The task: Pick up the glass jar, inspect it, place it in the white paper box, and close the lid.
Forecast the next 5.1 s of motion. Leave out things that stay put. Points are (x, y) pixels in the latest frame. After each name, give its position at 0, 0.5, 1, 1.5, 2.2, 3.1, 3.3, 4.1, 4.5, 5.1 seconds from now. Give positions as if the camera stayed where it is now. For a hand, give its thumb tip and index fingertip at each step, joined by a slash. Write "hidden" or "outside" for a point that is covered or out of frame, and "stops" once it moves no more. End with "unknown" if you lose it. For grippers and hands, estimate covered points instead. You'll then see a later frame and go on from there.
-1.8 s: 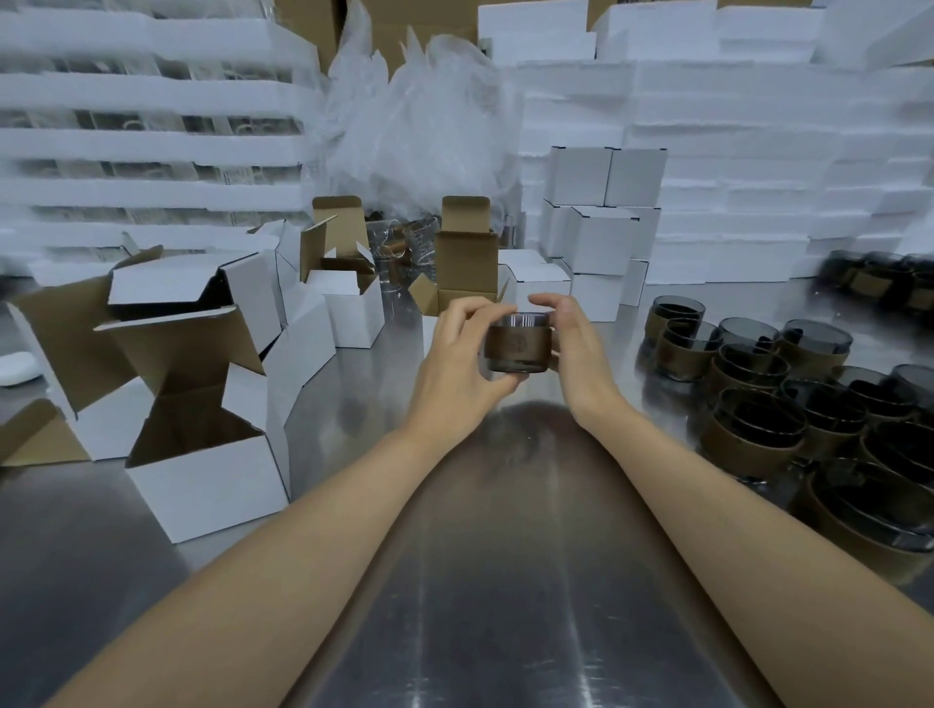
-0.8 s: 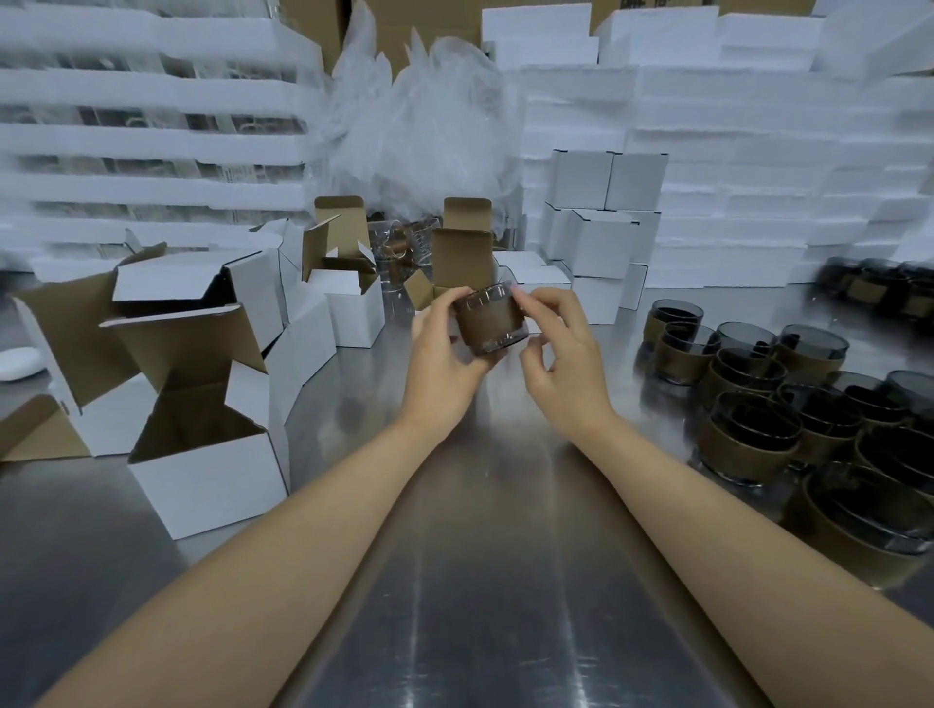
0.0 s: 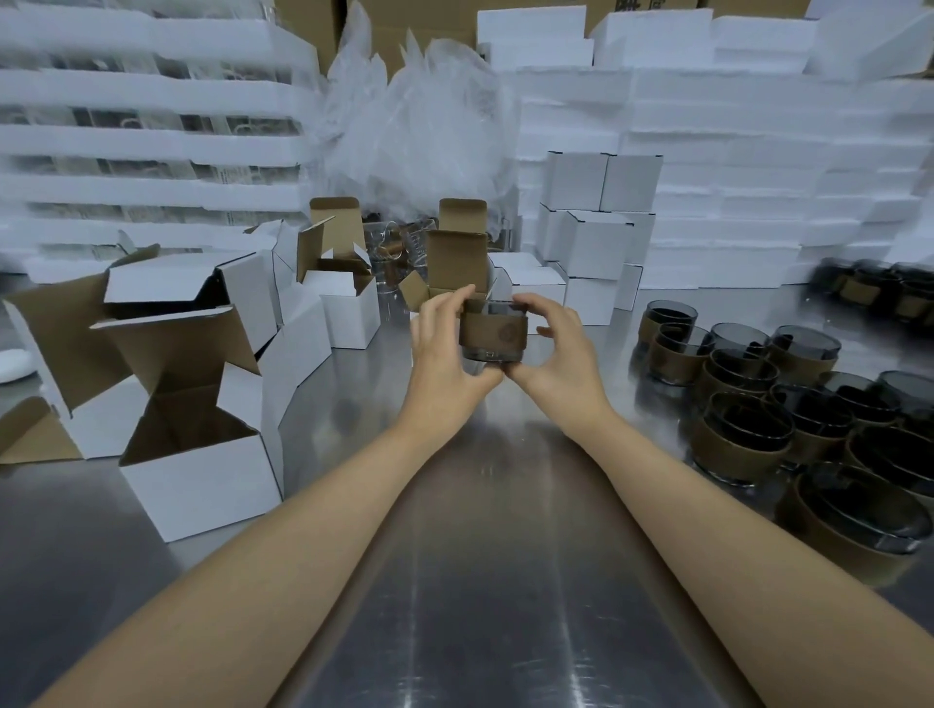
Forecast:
smoked glass jar with brown sleeve: (493, 331) (499, 321) (503, 323) (491, 299) (487, 300) (493, 325) (513, 309) (512, 313) (501, 308) (495, 327)
small white paper box: (451, 295) (451, 295) (451, 295) (451, 295) (451, 295) (451, 295) (463, 322) (496, 329) (485, 333) (494, 354)
left hand: (499, 363)/(473, 290) (511, 354)/(478, 272) (517, 351)/(495, 297) (500, 320)/(473, 286) (494, 336)/(455, 281) (461, 355)/(441, 306) (475, 345)/(463, 321) (472, 335)/(469, 288) (453, 328)/(445, 285) (466, 311)/(462, 296)
right hand: (498, 361)/(511, 297) (490, 362)/(510, 291) (495, 358)/(501, 319) (508, 329)/(502, 310) (511, 331)/(501, 311) (485, 347)/(510, 287) (530, 317)/(529, 297) (517, 325)/(520, 317) (519, 323)/(515, 310) (543, 315)/(533, 293)

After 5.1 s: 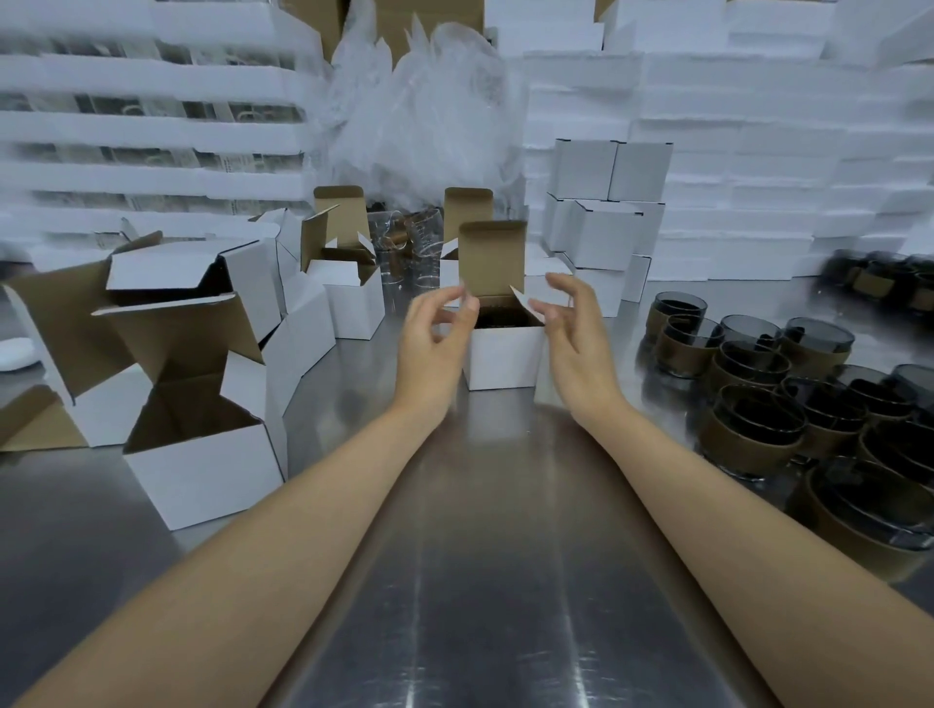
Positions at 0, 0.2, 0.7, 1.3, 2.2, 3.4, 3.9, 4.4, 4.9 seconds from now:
small white paper box: (502, 342) (503, 346) (504, 351) (508, 350) (546, 319) (548, 233) (539, 231) stops
left hand: (471, 300)/(467, 286) (467, 311)/(495, 317) (461, 311)/(484, 294) (481, 315)/(493, 311) (483, 373)/(513, 358) (491, 368)/(516, 366) stops
right hand: (550, 306)/(540, 283) (539, 310)/(528, 301) (538, 308)/(510, 302) (520, 321)/(501, 318) (526, 327)/(566, 298) (554, 294)/(558, 254) (539, 301)/(545, 247) (503, 280)/(513, 239) (503, 287)/(517, 251)

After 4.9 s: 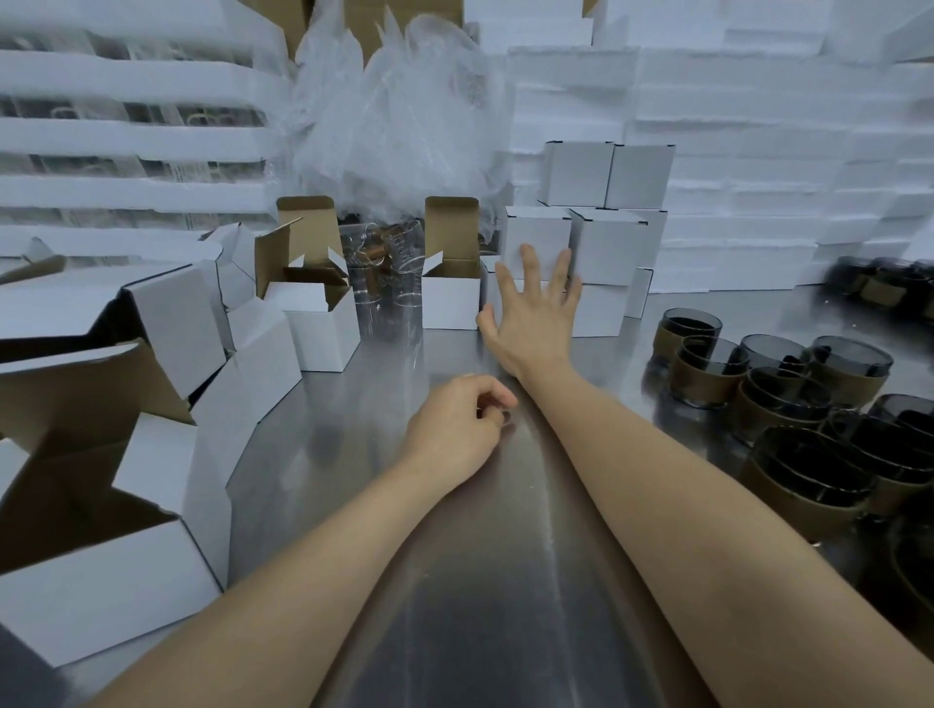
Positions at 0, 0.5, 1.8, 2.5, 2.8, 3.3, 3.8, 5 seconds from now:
smoked glass jar with brown sleeve: (706, 372) (706, 372) (706, 372) (706, 372) (681, 379) (526, 374) (526, 349) (558, 324)
small white paper box: (451, 292) (444, 292) (485, 370) (476, 358) (476, 366) (450, 363) (446, 365) (443, 356)
left hand: (490, 407)/(519, 409) (463, 385)/(479, 360) (466, 339)/(421, 311) (475, 366)/(410, 314) (480, 371)/(396, 317) (451, 362)/(357, 320) (452, 360)/(356, 320) (439, 343)/(351, 331)
right hand: (494, 307)/(508, 266) (457, 321)/(442, 268) (503, 400)/(509, 316) (597, 390)/(609, 343) (604, 392)/(609, 335) (504, 380)/(532, 317) (516, 376)/(527, 338) (578, 335)/(564, 328)

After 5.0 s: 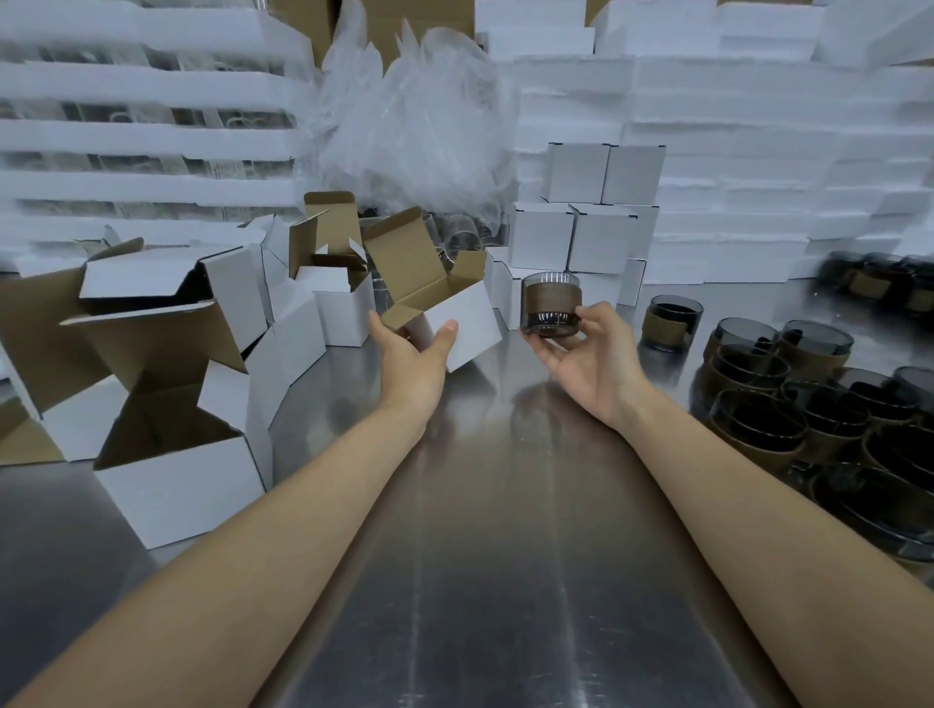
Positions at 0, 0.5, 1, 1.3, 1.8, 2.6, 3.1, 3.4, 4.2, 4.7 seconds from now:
smoked glass jar with brown sleeve: (550, 304) (558, 317) (553, 316) (553, 320) (555, 318) (545, 328) (539, 339) (532, 336) (515, 316) (518, 314)
left hand: (446, 320)/(370, 309) (450, 321)/(375, 306) (451, 318)/(376, 306) (451, 320)/(376, 306) (454, 321)/(382, 304) (456, 353)/(400, 277) (532, 344)/(519, 293) (531, 343)/(516, 299) (436, 351)/(432, 276) (444, 341)/(428, 288)
right hand: (567, 313)/(556, 308) (561, 324)/(525, 320) (579, 284)/(529, 305) (573, 302)/(520, 328) (591, 284)/(511, 319) (550, 313)/(505, 340) (575, 293)/(506, 356) (537, 313)/(494, 353) (497, 352)/(528, 299) (521, 308)/(534, 288)

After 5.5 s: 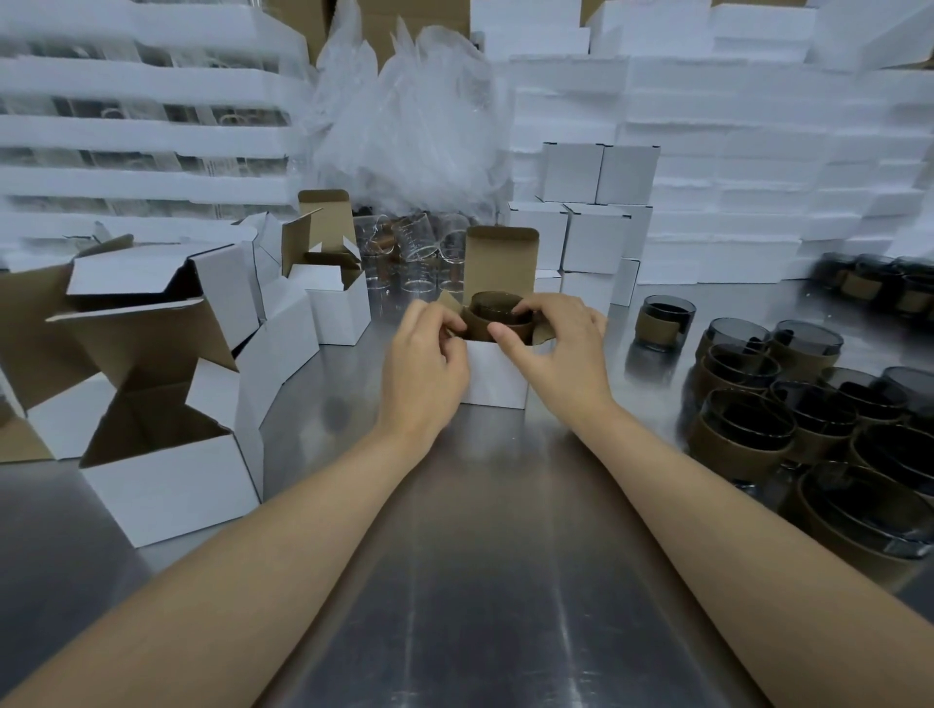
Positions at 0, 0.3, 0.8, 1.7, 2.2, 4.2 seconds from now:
small white paper box: (495, 363) (492, 358) (498, 364) (490, 359) (484, 342) (439, 273)
small white paper box: (333, 298) (333, 298) (333, 298) (333, 298) (333, 298) (361, 269)
left hand: (443, 338)/(460, 333) (441, 333)/(441, 288) (477, 327)/(495, 321) (476, 313)/(471, 292) (462, 319)/(465, 311) (398, 304)/(333, 309)
right hand: (491, 325)/(510, 316) (530, 309)/(515, 305) (513, 314)/(521, 287) (512, 306)/(504, 301) (509, 325)/(495, 316) (394, 301)/(401, 250)

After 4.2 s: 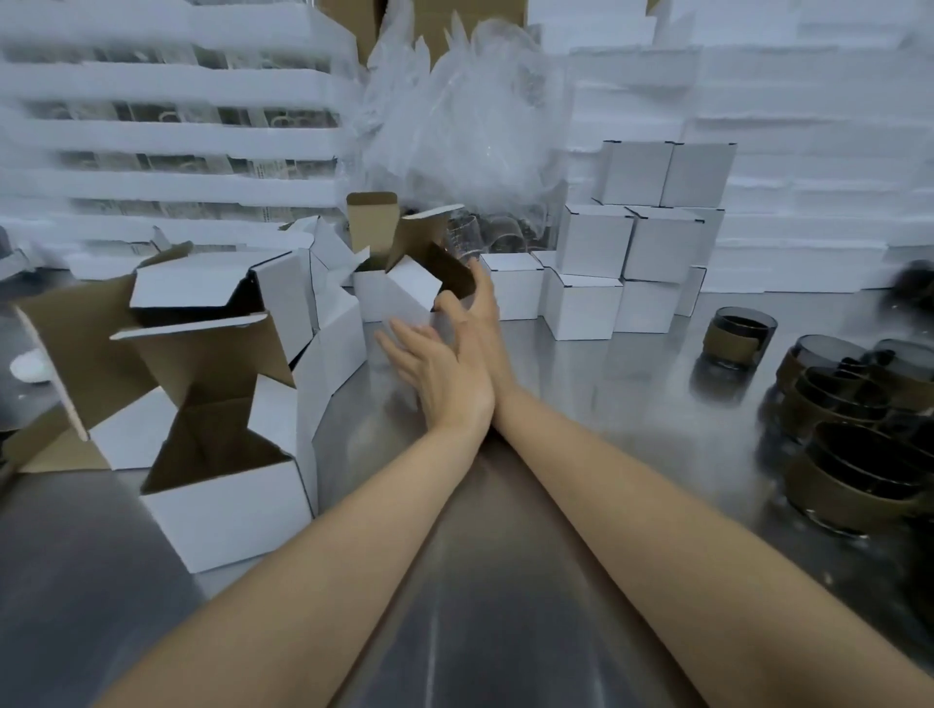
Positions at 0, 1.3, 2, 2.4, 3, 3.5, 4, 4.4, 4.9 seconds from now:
smoked glass jar with brown sleeve: (738, 339) (738, 339) (738, 339) (703, 341) (606, 349) (563, 349) (569, 342) (553, 338) (548, 339)
small white paper box: (428, 282) (587, 376) (585, 381) (581, 367) (582, 354) stops
left hand: (454, 315)/(386, 318) (489, 338)/(520, 331) (553, 359)/(487, 328) (547, 348)/(484, 318) (518, 372)/(456, 287) (552, 379)/(553, 307) (584, 376)/(547, 292) (567, 378)/(544, 301) (559, 369)/(533, 298)
right hand: (448, 310)/(457, 257) (532, 384)/(584, 321) (665, 364)/(680, 314) (667, 350)/(692, 307) (591, 366)/(616, 339) (546, 392)/(579, 299) (573, 379)/(587, 304) (564, 372)/(583, 291) (561, 374)/(575, 292)

